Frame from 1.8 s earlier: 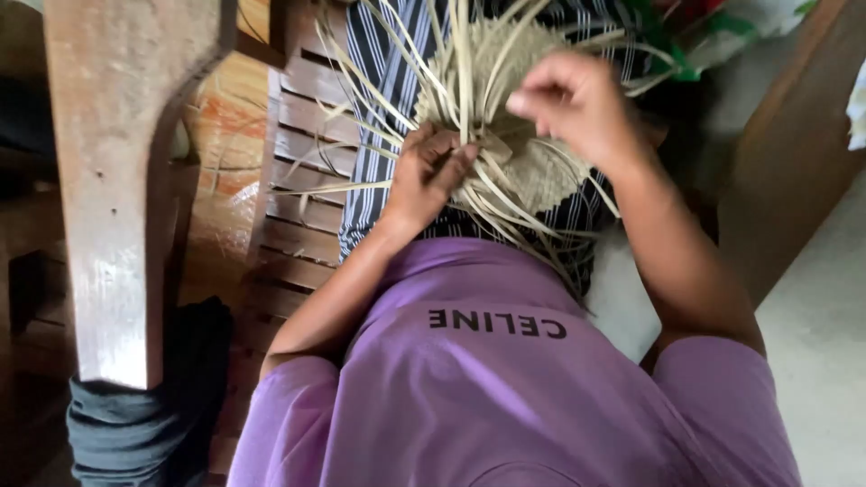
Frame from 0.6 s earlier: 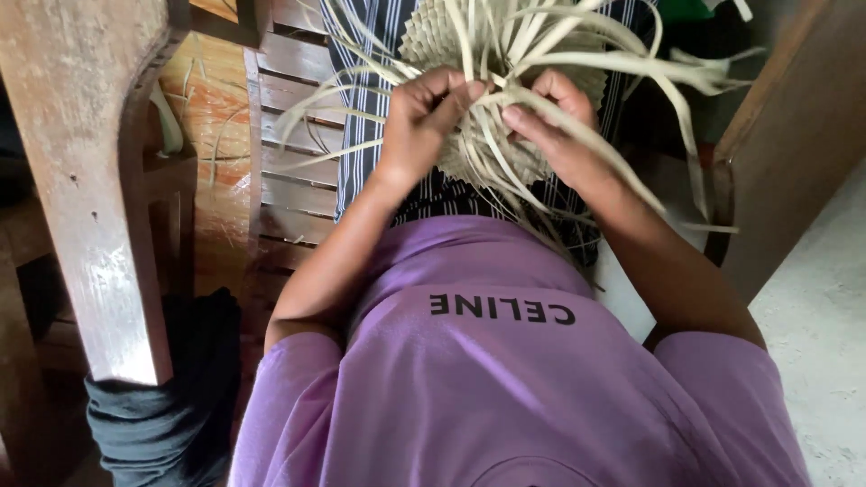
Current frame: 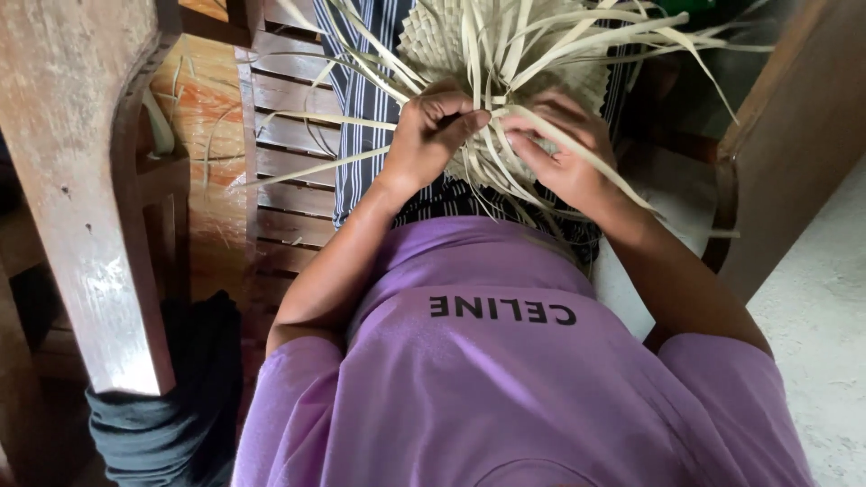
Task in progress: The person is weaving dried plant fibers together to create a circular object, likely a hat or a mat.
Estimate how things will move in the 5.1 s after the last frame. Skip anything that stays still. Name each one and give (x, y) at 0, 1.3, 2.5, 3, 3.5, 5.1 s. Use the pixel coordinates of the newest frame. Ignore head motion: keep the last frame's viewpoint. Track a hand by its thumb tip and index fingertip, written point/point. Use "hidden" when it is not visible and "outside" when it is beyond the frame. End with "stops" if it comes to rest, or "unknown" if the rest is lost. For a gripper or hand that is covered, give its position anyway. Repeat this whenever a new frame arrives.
round woven straw piece with loose strands: (503, 84) (491, 100) stops
left hand: (487, 118)/(470, 136) (461, 142)/(458, 155) (459, 148)/(460, 157) (458, 147)/(465, 154) (462, 148)/(462, 160) (483, 155)/(479, 159)
right hand: (510, 130)/(505, 123) (503, 135)/(502, 128) (459, 136)/(465, 130) (454, 142)/(463, 139) (471, 173)/(471, 165) (470, 106)/(480, 118)

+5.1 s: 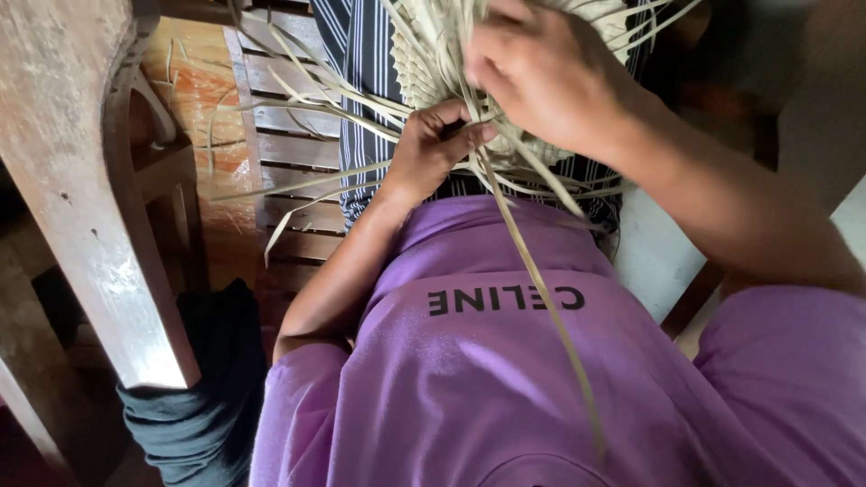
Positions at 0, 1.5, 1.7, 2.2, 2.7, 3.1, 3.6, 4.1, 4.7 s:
left hand: (495, 132)/(491, 137) (474, 137)/(463, 153) (478, 132)/(477, 154) (494, 143)/(501, 142) (476, 125)/(490, 133) (504, 145)/(507, 130) (500, 123)/(514, 106) (465, 117)/(478, 119) (477, 135)/(480, 143)
right hand: (478, 78)/(491, 91) (492, 147)/(477, 143) (494, 153)/(483, 142) (485, 109)/(487, 116) (482, 59)/(496, 72) (474, 108)/(479, 100) (473, 79)/(481, 77) (467, 94)/(478, 96) (477, 103)/(476, 110)

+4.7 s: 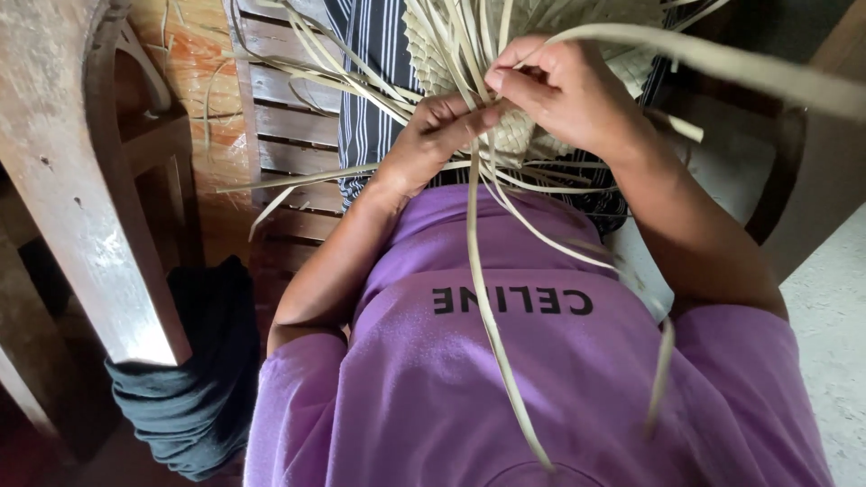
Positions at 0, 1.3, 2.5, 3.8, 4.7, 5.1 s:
round woven straw piece with loose strands: (525, 70) (522, 71) (548, 32) (533, 19) (541, 10) (560, 1)
left hand: (488, 121)/(490, 130) (478, 116)/(490, 133) (539, 28)/(492, 74) (484, 71)/(490, 52) (520, 39)/(514, 23) outside
right hand: (491, 87)/(489, 93) (498, 109)/(491, 99) (579, 196)/(498, 185) (564, 33)/outside (520, 24)/(514, 11) (540, 14)/(543, 13)

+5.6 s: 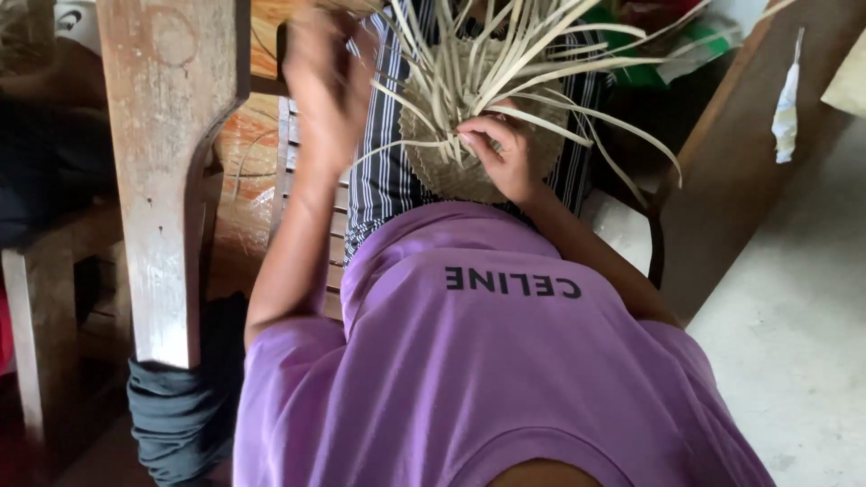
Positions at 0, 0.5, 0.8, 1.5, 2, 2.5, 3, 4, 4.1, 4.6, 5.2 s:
round woven straw piece with loose strands: (480, 119) (474, 117) (481, 115) (477, 114) (470, 113) (466, 117) stops
left hand: (363, 59)/(371, 46) (451, 144)/(458, 127) (442, 143)/(434, 143) (441, 108)/(445, 116) (444, 140)/(438, 134) (396, 132)/(402, 127) (391, 186)/(397, 180) (443, 130)/(445, 123) (444, 132)/(444, 121) (365, 141)/(380, 130) (451, 130)/(429, 137)
right hand: (465, 129)/(460, 126) (462, 131)/(461, 127) (467, 133)/(462, 131) (466, 128)/(460, 125) (450, 131)/(451, 129) (448, 131)/(446, 126) (448, 132)/(463, 139) (474, 137)/(460, 128) (471, 136)/(458, 130) (451, 138)/(448, 129) (458, 113)/(447, 94)

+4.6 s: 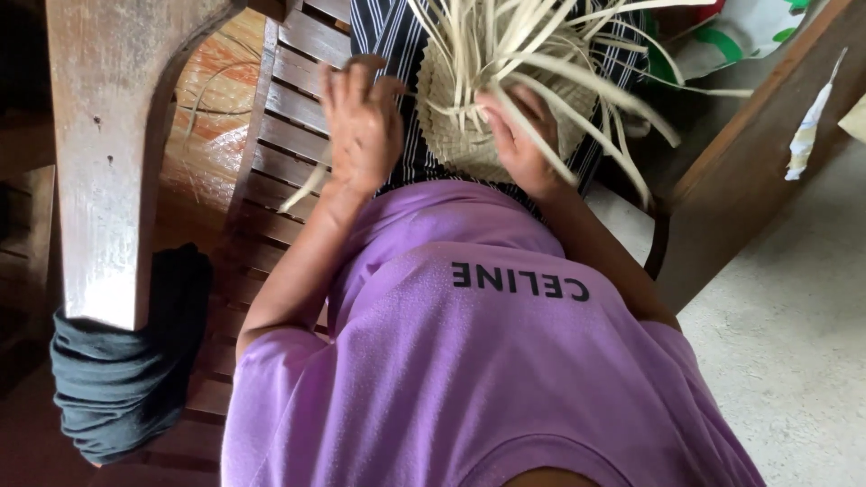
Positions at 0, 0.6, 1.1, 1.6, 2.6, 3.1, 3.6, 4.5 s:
round woven straw piece with loose strands: (503, 92) (505, 91) (515, 70) (518, 69) (511, 80) (508, 83) (501, 82) (501, 86)
left hand: (386, 94)/(406, 84) (487, 98)/(460, 101) (493, 97)/(484, 107) (476, 88)/(479, 100) (464, 102)/(464, 111) (471, 123)/(463, 126) (463, 125)/(460, 135) (466, 130)/(475, 138)
right hand: (483, 107)/(482, 96) (506, 79)/(498, 54) (520, 40)/outside (511, 77)/(502, 71) (485, 87)/(481, 85) (457, 88)/(462, 90) (490, 105)/(499, 91) (482, 122)/(485, 116)

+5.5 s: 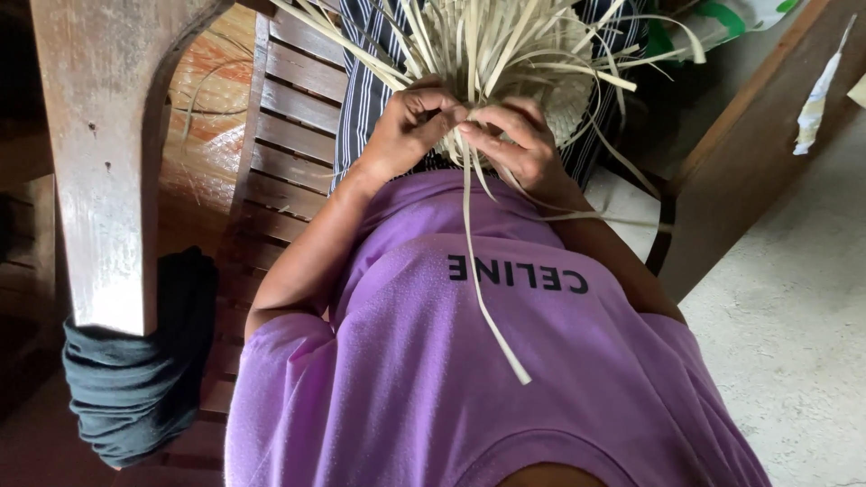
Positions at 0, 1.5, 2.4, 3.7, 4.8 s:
round woven straw piece with loose strands: (501, 81) (502, 86) (501, 86) (501, 91) (480, 90)
left hand: (460, 116)/(464, 125) (460, 118)/(444, 136) (444, 129)/(453, 142) (473, 140)/(461, 150) (462, 127)/(464, 140)
right hand: (465, 134)/(466, 123) (456, 110)/(458, 101) (455, 145)/(458, 136) (450, 87)/(456, 74) (483, 71)/(481, 81)

